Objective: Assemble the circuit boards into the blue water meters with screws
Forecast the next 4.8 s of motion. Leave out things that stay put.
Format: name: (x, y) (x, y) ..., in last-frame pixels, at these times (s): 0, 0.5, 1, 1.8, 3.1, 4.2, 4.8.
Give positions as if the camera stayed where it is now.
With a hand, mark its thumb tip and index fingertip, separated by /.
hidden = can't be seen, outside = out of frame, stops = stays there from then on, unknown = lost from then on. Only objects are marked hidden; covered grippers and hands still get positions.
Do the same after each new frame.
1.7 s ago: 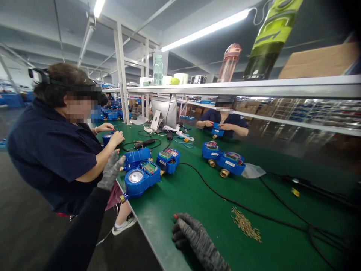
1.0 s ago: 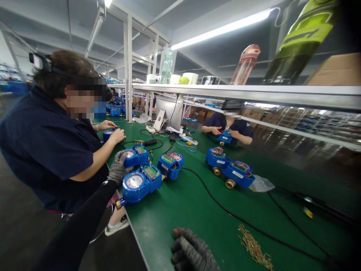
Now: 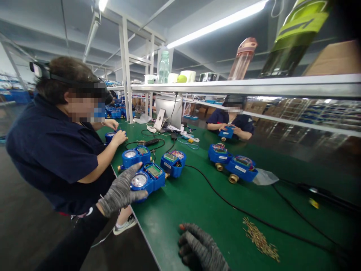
blue water meter: (147, 181) (142, 172) (142, 172) (144, 168) stops
left hand: (145, 194)/(143, 168) (138, 184)/(138, 165) (134, 185)/(139, 162) (138, 180)/(141, 160) (183, 168)/(176, 145) (213, 192)/(209, 191) (212, 185)/(214, 197)
right hand: (185, 232)/(180, 230) (187, 236)/(181, 231) (187, 236)/(181, 230) (190, 237)/(181, 230) (192, 233)/(183, 234) (204, 253)/(198, 241) (269, 191)/(264, 191)

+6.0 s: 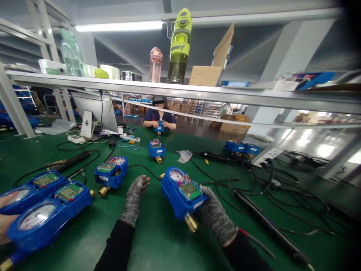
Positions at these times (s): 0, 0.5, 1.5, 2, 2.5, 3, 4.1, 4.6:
blue water meter: (183, 193) (175, 264) outside outside stops
LCD circuit board in blue tray: (191, 192) (193, 251) (187, 233) (195, 210) (183, 199) (187, 200) (185, 202) (191, 206)
left hand: (146, 180)/(148, 178) outside/(160, 237) (181, 238)/(177, 217) (191, 217)/(193, 207) (180, 201)/(183, 193) (181, 201)/(184, 194) (180, 201)/(184, 193) (179, 201)/(181, 194)
right hand: (197, 185)/(185, 188) (187, 208)/(180, 205) (199, 249)/(190, 217) (204, 226)/(203, 197) (187, 223)/(182, 215) (211, 217)/(207, 223) (197, 219)/(198, 188) (193, 224)/(196, 193)

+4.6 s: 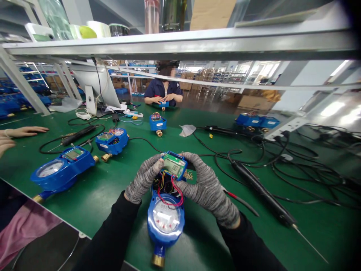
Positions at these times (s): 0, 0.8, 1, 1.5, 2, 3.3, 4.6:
blue water meter: (166, 213) (166, 216) (163, 213) (163, 213) (163, 213) (171, 243) (161, 260)
LCD circuit board in blue tray: (174, 165) (178, 162) (178, 162) (174, 168) (165, 191) (152, 204) (157, 202)
left hand: (162, 160)/(167, 156) (171, 212)/(168, 191) (153, 184)/(148, 181) (153, 168)/(151, 162) (159, 172)/(158, 168) (154, 225)/(139, 187) (156, 231)/(147, 185)
right hand: (175, 180)/(182, 155) (180, 174)/(187, 153) (181, 175)/(187, 154) (176, 183)/(182, 158) (174, 207)/(169, 173) (165, 223)/(166, 165) (164, 203)/(164, 192)

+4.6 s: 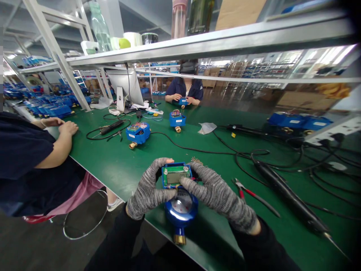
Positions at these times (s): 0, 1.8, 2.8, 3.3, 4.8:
LCD circuit board in blue tray: (177, 176) (170, 161) (160, 158) hidden (167, 169)
left hand: (176, 194)/(170, 162) (167, 167)/(167, 160) (157, 169)/(158, 161) unknown
right hand: (182, 178)/(182, 172) (192, 173)/(189, 179) (187, 172)/(184, 172) (182, 173)/(179, 171) (188, 174)/(183, 172)

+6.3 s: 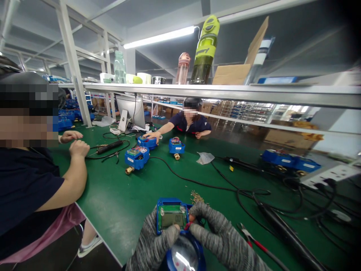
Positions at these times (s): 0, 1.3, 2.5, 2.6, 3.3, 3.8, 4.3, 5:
LCD circuit board in blue tray: (173, 217) (163, 203) (171, 204) (171, 205) (172, 206) (172, 208) (168, 208) (163, 203)
left hand: (179, 225)/(179, 210) (167, 208)/(170, 203) (176, 206)/(181, 201) (177, 208)/(182, 203) (177, 209)/(180, 199) (180, 212)/(182, 201) (172, 210)/(178, 199) (164, 204)/(167, 201)
right hand: (192, 225)/(189, 221) (200, 221)/(199, 212) (197, 220)/(195, 216) (197, 219)/(195, 215) (194, 229)/(189, 228) (191, 228)/(189, 231) (188, 220)/(185, 223) (181, 212)/(177, 211)

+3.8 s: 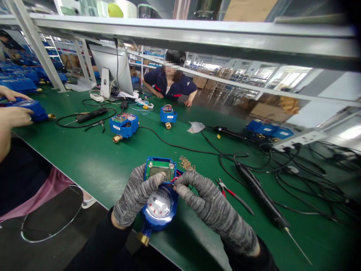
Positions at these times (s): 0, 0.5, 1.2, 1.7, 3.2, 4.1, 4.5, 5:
LCD circuit board in blue tray: (160, 170) (156, 170) (151, 166) (150, 163) hidden (159, 162) stops
left hand: (168, 173)/(170, 163) (160, 172)/(166, 162) (152, 167)/(155, 164) (149, 162)/(156, 160) unknown
right hand: (178, 186)/(176, 188) (176, 179)/(173, 182) (169, 173)/(166, 172) (166, 168)/(164, 169) (173, 175)/(173, 173) (175, 173)/(171, 174) (185, 174)/(182, 173) (174, 171)/(174, 174)

